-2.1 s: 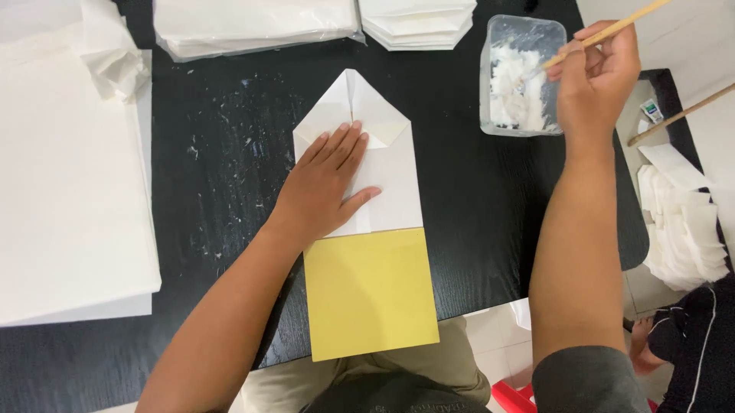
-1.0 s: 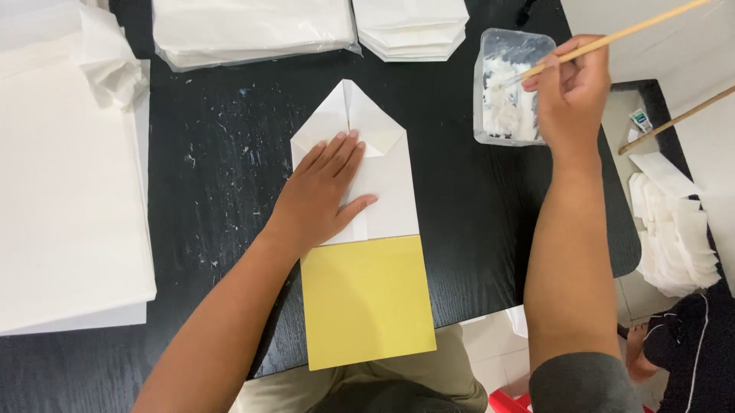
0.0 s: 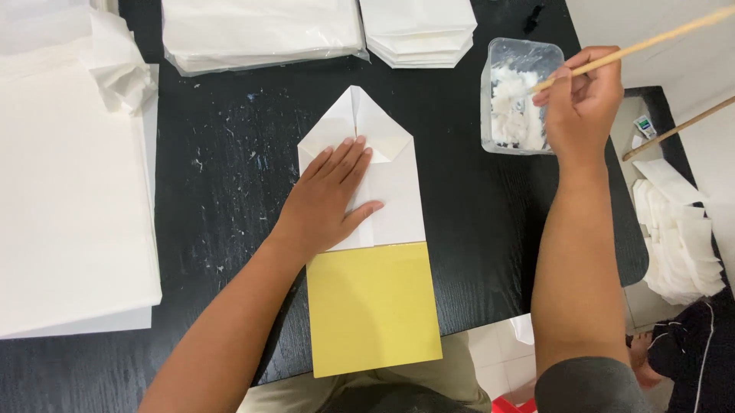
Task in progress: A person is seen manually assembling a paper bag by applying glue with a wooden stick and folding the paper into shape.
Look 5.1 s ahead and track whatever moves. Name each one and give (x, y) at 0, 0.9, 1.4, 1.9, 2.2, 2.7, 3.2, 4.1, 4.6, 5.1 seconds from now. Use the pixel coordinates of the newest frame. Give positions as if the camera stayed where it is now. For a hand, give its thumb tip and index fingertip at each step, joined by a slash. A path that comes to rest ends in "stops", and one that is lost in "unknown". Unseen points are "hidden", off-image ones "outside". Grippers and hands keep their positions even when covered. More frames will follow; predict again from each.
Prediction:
long wooden glue brush: (629, 50) (633, 57) (623, 54) (617, 59) (606, 70) (619, 70) (596, 72) (608, 70) (609, 70) (629, 66)
right hand: (568, 67)/(569, 66) (565, 72)/(566, 69) (549, 65)/(551, 67) (579, 71)/(574, 67) (581, 84)/(576, 75) (590, 83)/(584, 76) (575, 82)/(568, 80) (588, 73)/(580, 66) (585, 76)/(579, 66) (574, 76)/(571, 67)

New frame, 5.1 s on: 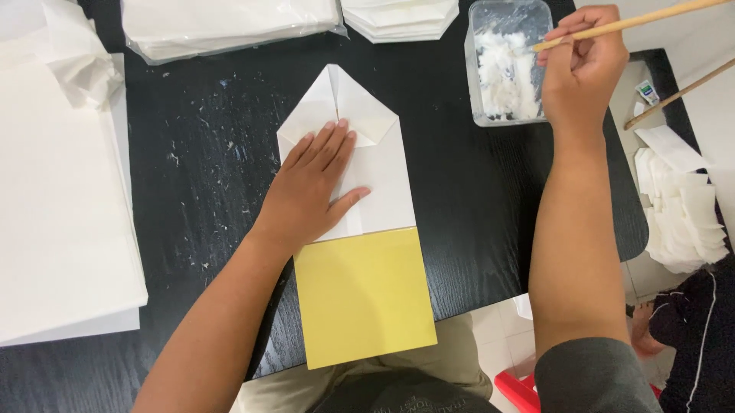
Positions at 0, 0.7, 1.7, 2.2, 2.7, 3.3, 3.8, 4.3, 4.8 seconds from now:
long wooden glue brush: (626, 24) (620, 26) (626, 26) (630, 27) (637, 27) (609, 30) (627, 29) (631, 25) (617, 27)
right hand: (567, 39)/(563, 30) (567, 39)/(564, 28) (572, 42)/(573, 26) (575, 42)/(576, 26) (575, 35)/(576, 23) (574, 43)/(574, 21) (574, 41)/(576, 19) (571, 35)/(570, 23) (569, 40)/(569, 26)

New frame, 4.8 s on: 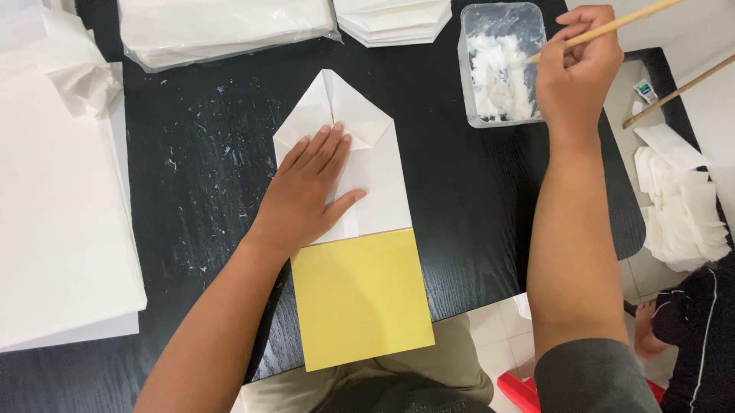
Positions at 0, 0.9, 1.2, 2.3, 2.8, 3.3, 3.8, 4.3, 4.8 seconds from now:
long wooden glue brush: (606, 29) (622, 22) (615, 26) (620, 25) (614, 27) (638, 17) (633, 21) (635, 27) (630, 27)
left hand: (361, 192)/(350, 138) (361, 192)/(350, 138) (361, 192)/(350, 137) (361, 191)/(349, 138) (337, 165)/(334, 138) (328, 162)/(306, 119) (333, 169)/(307, 120) stops
right hand: (560, 41)/(559, 28) (560, 37)/(561, 24) (562, 34)/(561, 25) (561, 40)/(560, 27) (571, 41)/(568, 26) (574, 33)/(573, 22) (573, 34)/(577, 20) (566, 43)/(567, 21) (567, 39)/(562, 26)

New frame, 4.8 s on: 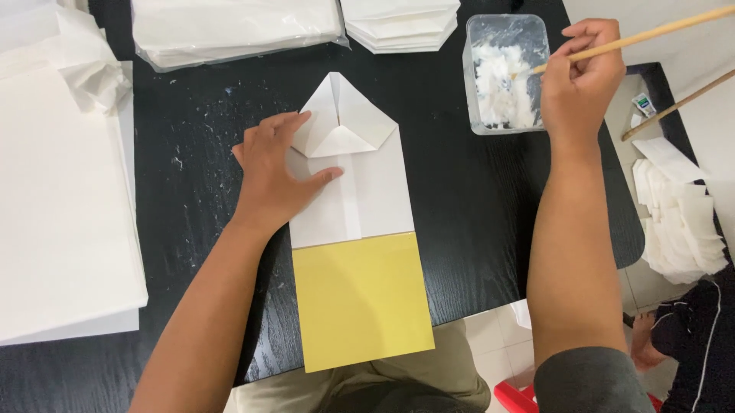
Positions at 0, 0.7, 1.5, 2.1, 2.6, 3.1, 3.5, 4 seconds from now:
long wooden glue brush: (632, 40) (634, 41) (534, 102) (424, 109) (418, 120) (421, 127) (422, 129) (424, 136)
white paper bag with yellow card insert: (353, 229) (368, 265) stops
left hand: (338, 172)/(312, 119) (354, 203)/(303, 166) (383, 200)/(363, 144) (388, 212)/(372, 152) (385, 208)/(370, 161) stops
right hand: (570, 50)/(566, 37) (600, 39)/(605, 19) (456, 99)/(464, 76) (341, 128)/(344, 106) (334, 140)/(339, 117) (334, 145)/(337, 123) stops

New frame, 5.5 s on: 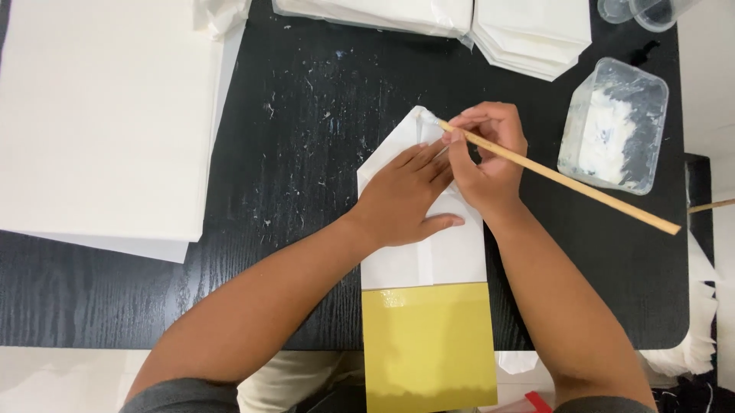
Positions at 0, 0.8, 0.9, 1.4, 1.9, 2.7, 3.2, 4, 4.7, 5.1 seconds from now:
long wooden glue brush: (549, 173) (543, 175) (542, 175) (540, 183) (545, 183) (544, 178) (545, 178) (576, 164) (578, 156) (583, 152)
white paper bag with yellow card insert: (424, 272) (424, 272) (424, 272) (424, 272) (424, 272) (424, 272) (424, 272) (396, 263) stops
left hand: (466, 221)/(459, 166) (464, 221)/(455, 169) (466, 221)/(458, 168) (467, 222)/(459, 167) (459, 202)/(449, 151) (460, 205)/(445, 150) (459, 207)/(445, 151) (444, 208)/(444, 150) stops
right hand: (452, 129)/(467, 114) (445, 136)/(458, 121) (447, 134)/(459, 119) (453, 131)/(466, 118) (453, 132)/(467, 120) (454, 130)/(468, 117) (454, 131)/(469, 116) (478, 125)/(494, 110) (471, 122)/(486, 107) (473, 121)/(486, 105)

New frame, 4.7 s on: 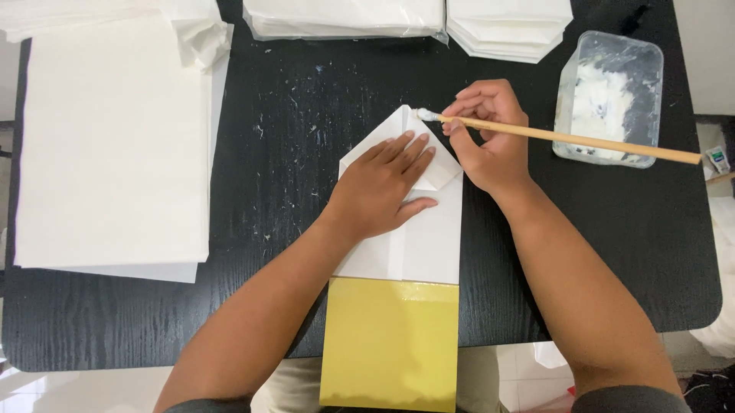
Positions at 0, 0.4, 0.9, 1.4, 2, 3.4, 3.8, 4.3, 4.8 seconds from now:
long wooden glue brush: (559, 137) (563, 132) (575, 126) (591, 118) (572, 148) (597, 128) (569, 165) (628, 117) (715, 140)
left hand: (436, 203)/(432, 151) (436, 204)/(431, 151) (436, 203)/(429, 153) (437, 204)/(427, 155) (439, 204)/(425, 157) (434, 203)/(425, 156) (415, 155)/(407, 134) (414, 163)/(380, 110) (416, 173)/(376, 110)
right hand: (447, 116)/(460, 100) (449, 115)/(460, 98) (458, 119)/(462, 98) (477, 126)/(474, 105) (461, 123)/(468, 103) (479, 130)/(473, 115) (492, 103)/(505, 94) (643, 71)/(637, 34) (709, 88)/(682, 42)

